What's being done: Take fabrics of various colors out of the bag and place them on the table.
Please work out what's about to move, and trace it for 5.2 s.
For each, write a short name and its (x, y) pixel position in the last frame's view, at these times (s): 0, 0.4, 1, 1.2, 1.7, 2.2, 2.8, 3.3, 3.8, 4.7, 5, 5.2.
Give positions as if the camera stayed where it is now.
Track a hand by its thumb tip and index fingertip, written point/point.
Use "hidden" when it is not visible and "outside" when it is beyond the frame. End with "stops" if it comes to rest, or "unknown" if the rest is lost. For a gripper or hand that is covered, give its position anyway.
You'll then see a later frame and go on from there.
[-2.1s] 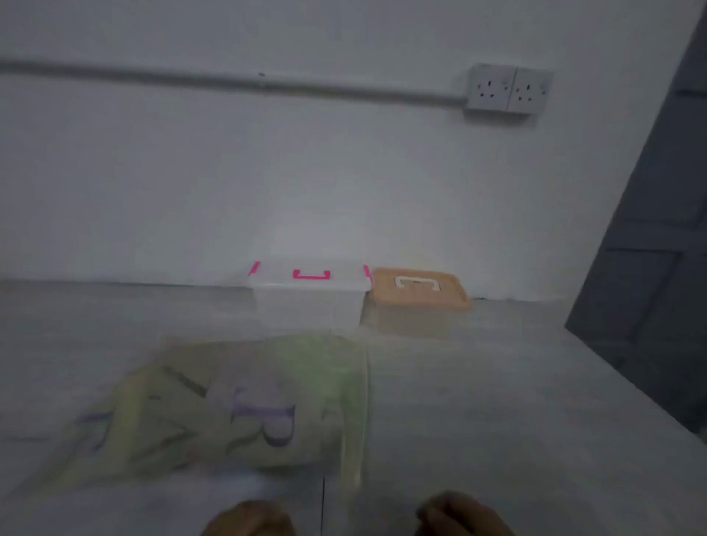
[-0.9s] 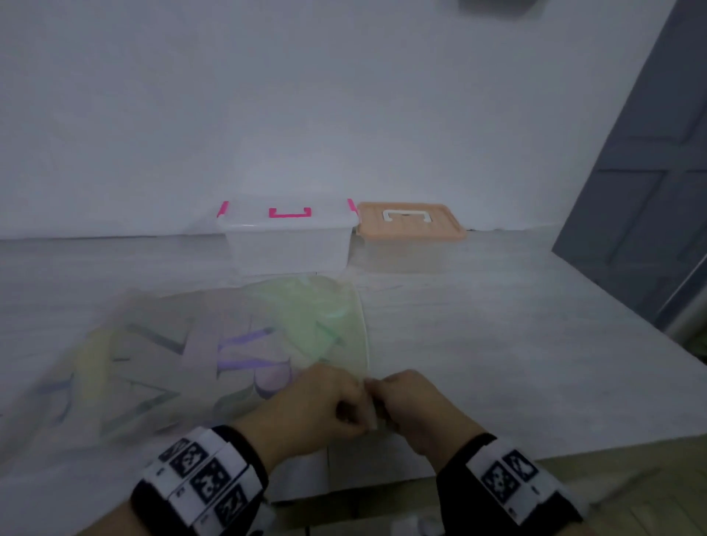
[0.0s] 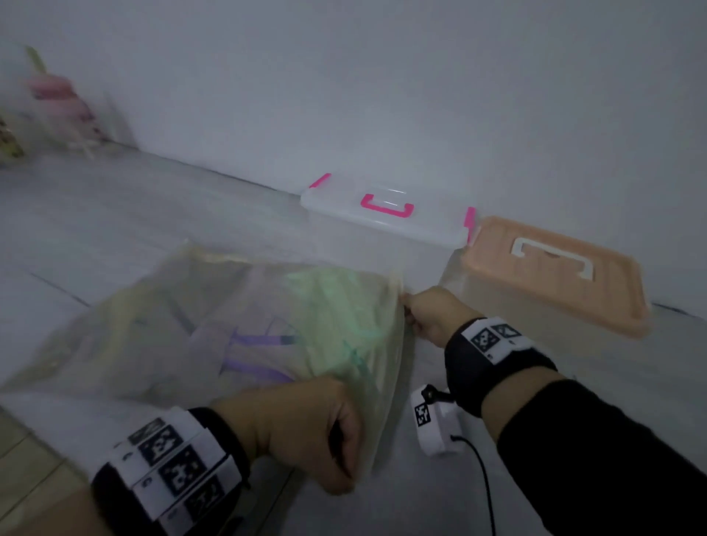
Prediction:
translucent zip bag with printed letters: (243, 337) (241, 333) (234, 331) (234, 318) (325, 342) (318, 346) (330, 350) (323, 351) (308, 352) (323, 355) (322, 350) (320, 347)
light green fabric bundle: (337, 312) (337, 312) (337, 312) (337, 312) (337, 312) (476, 370) (557, 404) (660, 371) (575, 319) (597, 331) stops
light green fabric roll: hidden hidden hidden hidden hidden hidden (492, 429) (492, 429) (492, 429) outside outside (615, 331)
left hand: (349, 483)/(352, 473) (350, 482)/(351, 473) (381, 327)/(376, 320) (350, 309)/(321, 315) (426, 345)/(452, 324) (438, 372)/(444, 360) (451, 412)/(446, 401) (468, 417)/(461, 382) (458, 412)/(452, 378) (458, 414)/(448, 384) (458, 411)/(450, 388) (456, 409)/(451, 389)
right hand: (399, 301)/(402, 309) (402, 274)/(402, 287) (404, 360)/(412, 376) (414, 367)/(424, 385) (558, 348)/(569, 368) (445, 396)/(480, 339) (587, 480)/(587, 423) (628, 388)/(667, 384) (546, 329)/(610, 319) outside outside (608, 328)/(624, 310)

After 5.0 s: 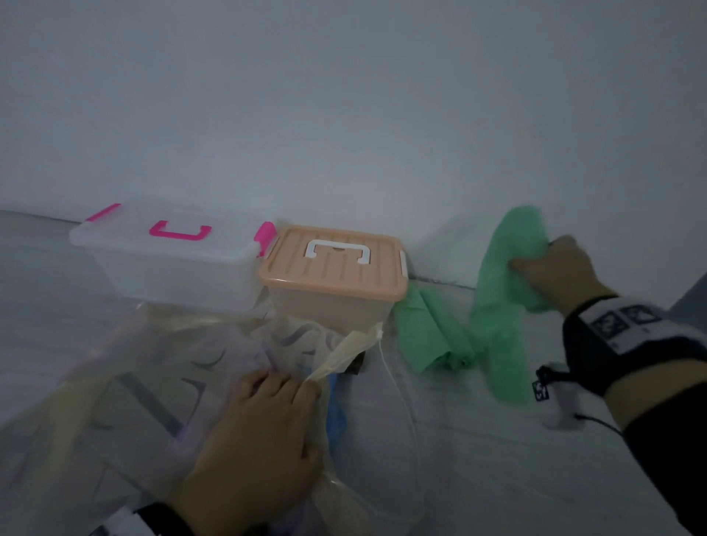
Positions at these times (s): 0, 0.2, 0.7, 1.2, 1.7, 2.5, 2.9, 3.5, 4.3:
translucent zip bag with printed letters: (188, 409) (186, 402) (187, 404) (172, 423) (174, 419) (189, 411) (186, 413) (165, 434) (135, 437)
light green fabric roll: (519, 271) (460, 326) (460, 321) (470, 335) stops
dark brown fabric roll: (355, 364) (355, 364) (355, 364) (317, 349) (331, 354) (519, 293) (484, 315) (497, 328) (497, 328)
purple fabric roll: hidden hidden hidden hidden hidden hidden hidden (298, 492) (269, 492)
left hand: (304, 452)/(305, 425) (303, 450)/(305, 426) (299, 414)/(305, 378) (295, 406)/(296, 353) (307, 407)/(307, 338) (299, 425)/(289, 381) (288, 417)/(283, 376) (245, 438)/(250, 356) (187, 465)/(216, 379)
right hand: (511, 259)/(550, 250) (454, 324)/(466, 305) (443, 301)/(454, 295) (324, 357)/(314, 334) (343, 358)/(340, 349) (535, 318)/(542, 326) (496, 337)/(508, 338) (298, 508)/(282, 455) (280, 519)/(288, 461)

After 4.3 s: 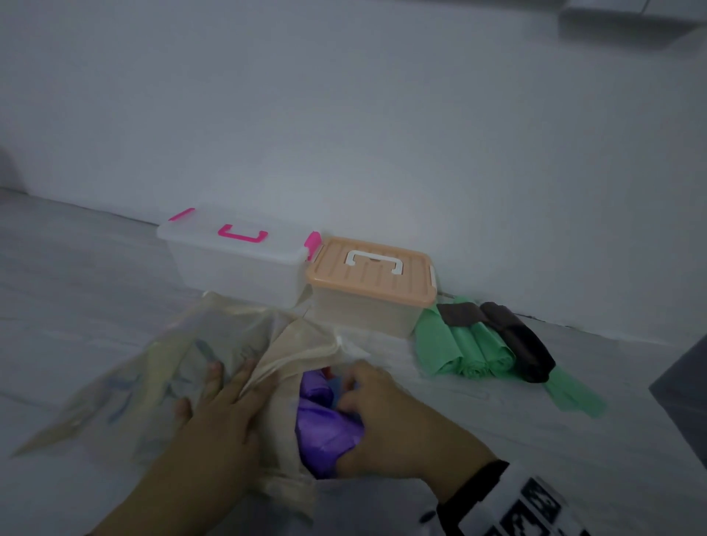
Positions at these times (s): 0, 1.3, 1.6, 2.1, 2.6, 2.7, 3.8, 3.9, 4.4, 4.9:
translucent zip bag with printed letters: (215, 387) (211, 381) (230, 380) (261, 369) (266, 366) (265, 365) (231, 386) (231, 388) (231, 386) (242, 387)
purple fabric roll: (326, 431) (311, 401) (365, 390) (613, 325) (558, 350) (559, 352) stops
light blue fabric: (336, 385) (336, 385) (336, 385) (336, 385) (336, 385) (336, 385) (322, 409) (319, 409) (405, 370) (477, 394)
left hand: (252, 416)/(277, 350) (290, 367)/(301, 323) (313, 384)/(313, 333) (320, 406)/(318, 379) (320, 402)/(318, 374) (320, 402)/(320, 372) (293, 383)/(305, 331) (295, 384)/(305, 330) (304, 406)/(317, 337) (304, 407)/(315, 337)
right hand: (324, 469)/(330, 428) (309, 434)/(315, 352) (400, 452)/(387, 376) (588, 338)/(625, 328) (546, 339)/(547, 330) (553, 336)/(552, 330) (338, 441)/(312, 381) (341, 438)/(322, 384) (446, 409)/(439, 336) (483, 421)/(460, 366)

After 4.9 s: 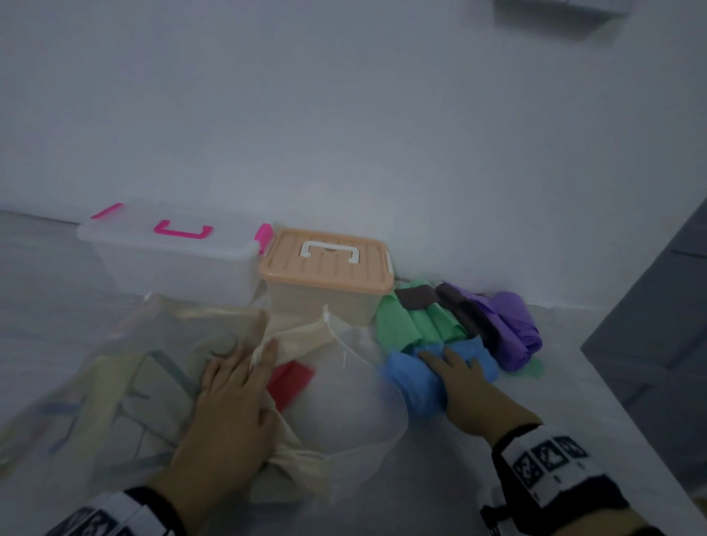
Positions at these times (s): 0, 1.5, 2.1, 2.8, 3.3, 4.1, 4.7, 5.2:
translucent zip bag with printed letters: (193, 398) (163, 398) (183, 400) (203, 402) (210, 405) (176, 401) (164, 406) (200, 420)
light blue fabric: (436, 374) (428, 392) stops
pink and red fabric bundle: (289, 382) (236, 406) (262, 433) (505, 379) (494, 391) (488, 403) stops
olive green fabric roll: hidden hidden hidden hidden hidden hidden (210, 411) (248, 442)
left hand: (265, 410)/(273, 336) (177, 383)/(210, 325) (237, 405)/(249, 351) (254, 429)/(264, 363) (244, 418)/(255, 349) (182, 350)/(163, 330) (163, 370)/(166, 326) (180, 373)/(176, 329)
right hand: (443, 398)/(419, 348) (288, 444)/(275, 403) (281, 451)/(287, 396) (491, 378)/(512, 388) (447, 349)/(514, 316) (207, 419)/(197, 361) (188, 428)/(206, 369) (248, 468)/(260, 407)

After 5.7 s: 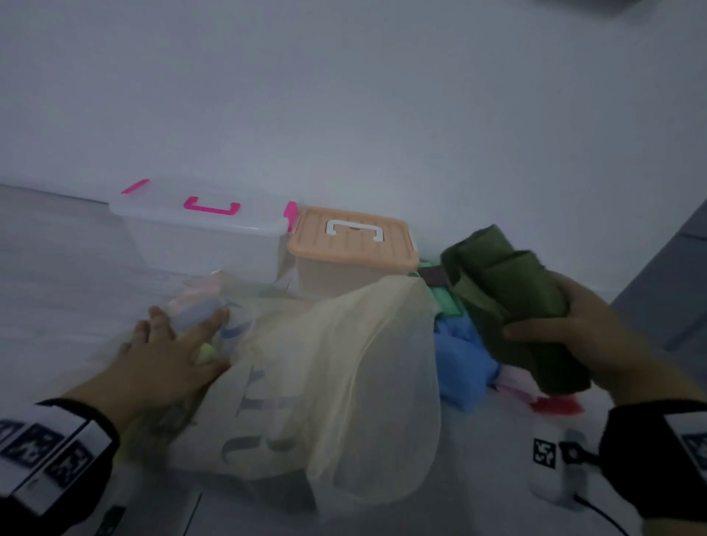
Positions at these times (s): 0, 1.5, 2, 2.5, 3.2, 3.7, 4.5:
translucent zip bag with printed letters: (276, 387) (266, 384) (260, 384) (264, 386) (272, 399) (263, 398) (271, 395)
olive green fabric roll: (514, 307) (469, 319) stops
olive green fabric bundle: hidden hidden hidden (367, 476) (594, 414) (593, 406) (582, 416)
left hand: (231, 355)/(217, 302) (216, 329)/(215, 301) (213, 327)/(218, 302) (245, 405)/(217, 304) (249, 406)/(213, 298) (248, 408)/(215, 299) (228, 335)/(201, 289)

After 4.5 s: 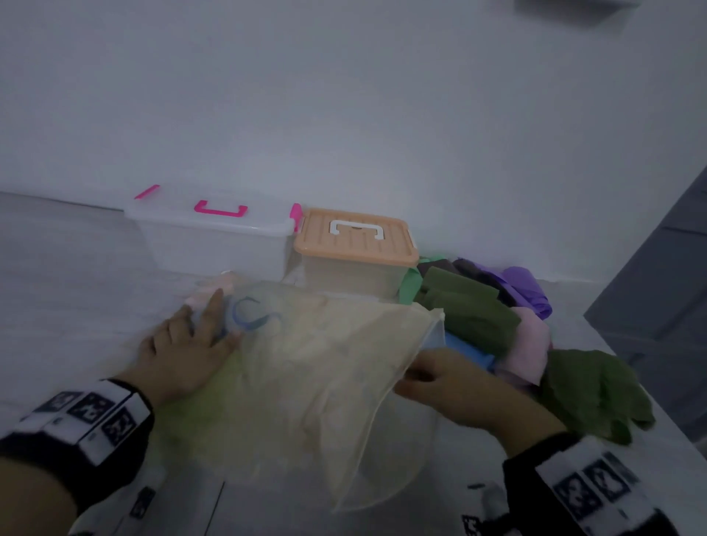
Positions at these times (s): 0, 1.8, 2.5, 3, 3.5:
translucent zip bag with printed letters: (287, 381) hidden (245, 360) stops
dark blue fabric: (237, 315) hidden hidden hidden (308, 411)

